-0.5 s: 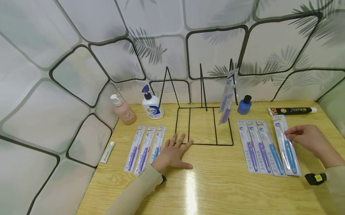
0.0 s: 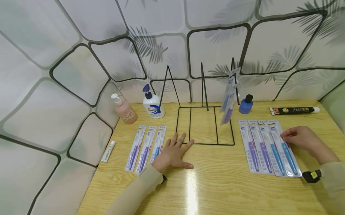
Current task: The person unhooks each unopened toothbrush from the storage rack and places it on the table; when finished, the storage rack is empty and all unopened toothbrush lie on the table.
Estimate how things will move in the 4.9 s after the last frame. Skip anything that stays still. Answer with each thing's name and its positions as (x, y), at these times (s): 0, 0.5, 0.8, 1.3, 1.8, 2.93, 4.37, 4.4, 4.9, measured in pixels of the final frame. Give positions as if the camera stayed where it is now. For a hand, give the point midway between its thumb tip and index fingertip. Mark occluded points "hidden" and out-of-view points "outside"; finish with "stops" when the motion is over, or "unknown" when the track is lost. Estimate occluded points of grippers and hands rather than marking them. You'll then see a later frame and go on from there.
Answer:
packaged purple toothbrush: (230, 105) (230, 105) (230, 105) (230, 105) (230, 105) (256, 114) hidden hidden hidden

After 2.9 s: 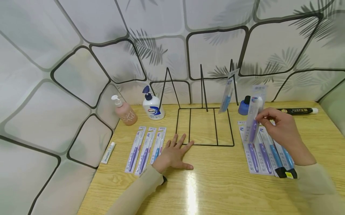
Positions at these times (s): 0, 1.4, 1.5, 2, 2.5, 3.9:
packaged purple toothbrush: (255, 115) hidden hidden hidden (288, 142) (288, 142)

